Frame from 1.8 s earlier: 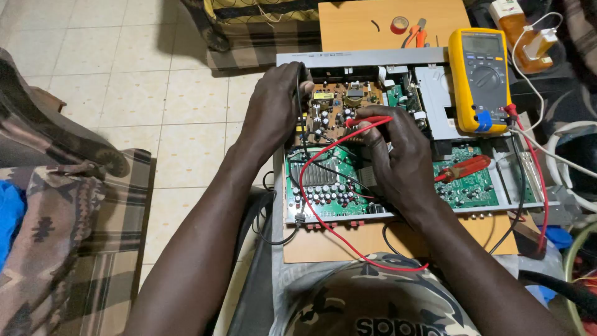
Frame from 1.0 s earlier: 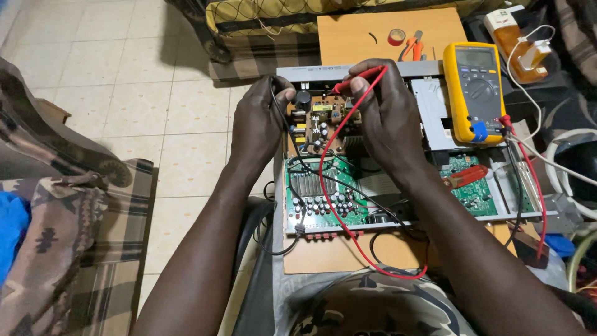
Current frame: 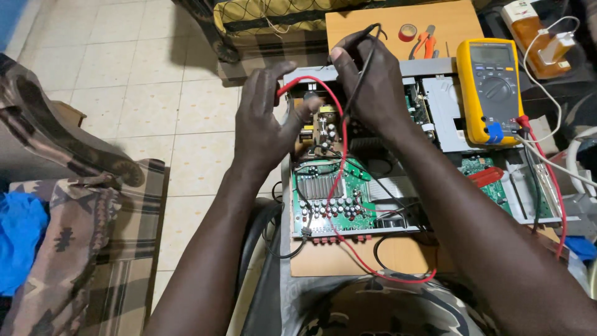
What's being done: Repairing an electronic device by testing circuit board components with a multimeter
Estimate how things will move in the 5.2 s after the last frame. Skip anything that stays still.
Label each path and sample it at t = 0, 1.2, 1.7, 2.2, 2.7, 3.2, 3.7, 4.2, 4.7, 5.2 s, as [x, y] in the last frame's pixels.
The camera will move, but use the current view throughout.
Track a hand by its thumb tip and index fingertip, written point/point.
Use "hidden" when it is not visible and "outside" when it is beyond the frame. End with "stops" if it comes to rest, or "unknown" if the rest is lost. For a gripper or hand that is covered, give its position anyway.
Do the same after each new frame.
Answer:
red multimeter probe: [283, 91] [268, 111] [267, 109] [269, 108] [282, 114] [307, 142] [318, 131] [316, 142] [298, 118] [319, 130]
black multimeter probe: [350, 46] [335, 76] [315, 85] stops
left hand: [317, 102]/[293, 70] [273, 107]/[273, 102] [271, 107]/[272, 102] [271, 104]/[271, 103] [288, 113]/[288, 107] [305, 147]/[316, 132] [314, 159]/[326, 141] [307, 146]/[316, 131] [310, 119]/[307, 113] [312, 136]/[319, 127]
right hand: [336, 49]/[337, 56] [325, 89]/[329, 80] [311, 97]/[317, 93] [309, 99]/[317, 95] [312, 97]/[317, 92] [314, 98]/[320, 90] [314, 100]/[320, 93] [310, 98]/[317, 94] [312, 96]/[315, 90] [314, 95]/[317, 96]

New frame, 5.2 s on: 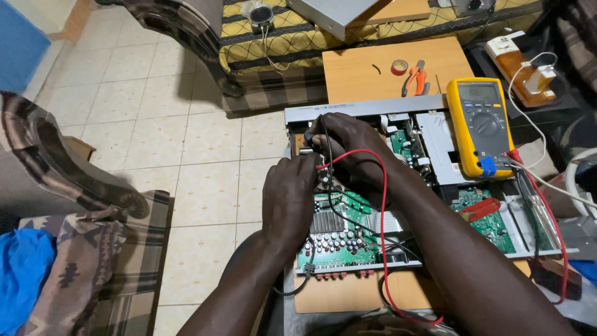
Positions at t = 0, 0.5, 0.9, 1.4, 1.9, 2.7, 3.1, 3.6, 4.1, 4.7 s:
red multimeter probe: [318, 168] [324, 170] [324, 171] [287, 161] [293, 170] [299, 178] [301, 177] [297, 182] [239, 204] [266, 177]
black multimeter probe: [313, 128] [313, 130] [314, 129] [345, 110] [423, 113] [476, 203] [466, 202] [474, 199] [467, 201] [453, 198]
left hand: [312, 174]/[318, 165] [312, 180]/[320, 166] [313, 178]/[321, 167] [296, 161]/[295, 168] [306, 165]/[296, 185] [313, 186]/[304, 186] [304, 189]/[298, 187] [306, 192]/[302, 188] [244, 175]/[271, 181] [257, 158]/[283, 169]
right hand: [312, 138]/[315, 138] [309, 141]/[313, 135] [310, 140]/[311, 133] [333, 117]/[336, 117] [417, 114]/[404, 125] [465, 204]/[451, 233] [460, 202]/[450, 222] [470, 198]/[455, 227] [479, 198]/[446, 200] [454, 195]/[450, 189]

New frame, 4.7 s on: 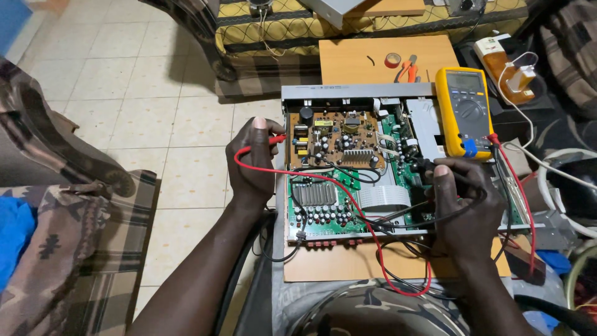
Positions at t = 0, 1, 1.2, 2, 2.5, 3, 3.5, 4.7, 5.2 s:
red multimeter probe: [266, 142] [277, 157] [283, 156] [311, 150] [389, 110] [387, 117] [383, 101] [353, 89] [357, 96]
black multimeter probe: [443, 172] [452, 178] [447, 174] [438, 155] [433, 105] [420, 97] [390, 80] [358, 75] [364, 83]
left hand: [258, 121]/[283, 136] [289, 130]/[303, 157] [295, 131]/[307, 157] [337, 132]/[339, 123] [408, 115]/[417, 90] [408, 106]/[405, 93] [399, 84]/[393, 84] [377, 81]/[364, 112] [381, 91]/[376, 94]
right hand: [444, 168]/[441, 164] [439, 165]/[434, 166] [444, 165]/[441, 166] [435, 155]/[432, 145] [437, 113]/[439, 102] [435, 113]/[443, 90] [438, 190]/[429, 176] [455, 241]/[444, 220] [423, 272]/[430, 222]

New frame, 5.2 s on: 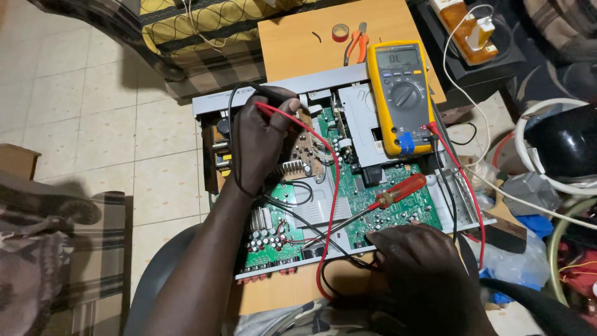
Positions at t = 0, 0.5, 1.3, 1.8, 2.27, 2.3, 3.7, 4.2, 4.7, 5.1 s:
red multimeter probe: [268, 110] [274, 105] [300, 104] [284, 104] [271, 106] [271, 106] [270, 105] [282, 105] [273, 101] [269, 103]
black multimeter probe: [272, 94] [274, 96] [301, 95] [280, 90] [269, 89] [269, 90] [275, 96] [283, 97] [281, 98] [276, 98]
left hand: [292, 101]/[292, 103] [297, 98]/[298, 106] [316, 104]/[315, 104] [301, 89]/[302, 88] [279, 89]/[280, 92] [278, 89]/[280, 92] [286, 95]/[286, 101] [295, 102]/[293, 108] [293, 102]/[290, 108] [291, 103]/[287, 109]
right hand: [366, 289]/[371, 235] [379, 257]/[371, 237] [380, 264]/[373, 235] [380, 253]/[371, 234] [379, 254]/[372, 233] [380, 254]/[372, 233] [380, 260]/[373, 236] [384, 255]/[372, 236] [388, 264]/[377, 237] [398, 291]/[397, 260]

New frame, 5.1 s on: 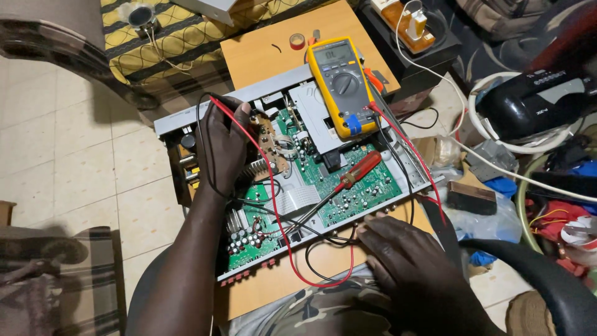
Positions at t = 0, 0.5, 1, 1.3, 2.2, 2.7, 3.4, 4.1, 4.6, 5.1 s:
red multimeter probe: [224, 108] [221, 109] [224, 107] [226, 94] [226, 103] [232, 116] stops
black multimeter probe: [229, 103] [232, 103] [231, 101] [234, 88] [276, 94] [278, 115] [277, 117] [276, 117] [281, 116] [283, 119]
left hand: [244, 105]/[243, 112] [241, 100]/[241, 105] [239, 99]/[245, 109] [240, 84]/[248, 98] [238, 102]/[240, 102] [243, 119]/[245, 118] [246, 121]/[246, 122] [244, 119]/[246, 120] [249, 122]/[249, 122] [248, 122]/[248, 121]
right hand: [368, 260]/[361, 231] [375, 240]/[360, 215] [327, 179]/[319, 160] [256, 108]/[252, 88] [268, 103]/[270, 101] [273, 119]/[274, 117] [269, 122]/[274, 122] [268, 122]/[274, 121] [272, 122]/[278, 121] [277, 125]/[279, 124]

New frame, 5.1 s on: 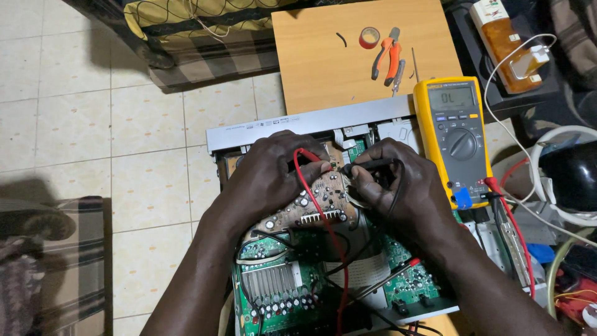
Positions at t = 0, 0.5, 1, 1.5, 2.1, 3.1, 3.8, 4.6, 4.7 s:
black multimeter probe: [368, 166] [368, 165] [367, 167] [369, 168] [369, 167] [366, 174] [367, 173] [366, 176] [364, 178]
right hand: [359, 173]/[359, 169] [358, 172]/[361, 171] [353, 174]/[361, 169] [351, 176]/[360, 165] [352, 174]/[360, 166] [347, 177]/[358, 173] [352, 176]/[361, 172] [348, 176]/[360, 175] [347, 178]/[357, 180]

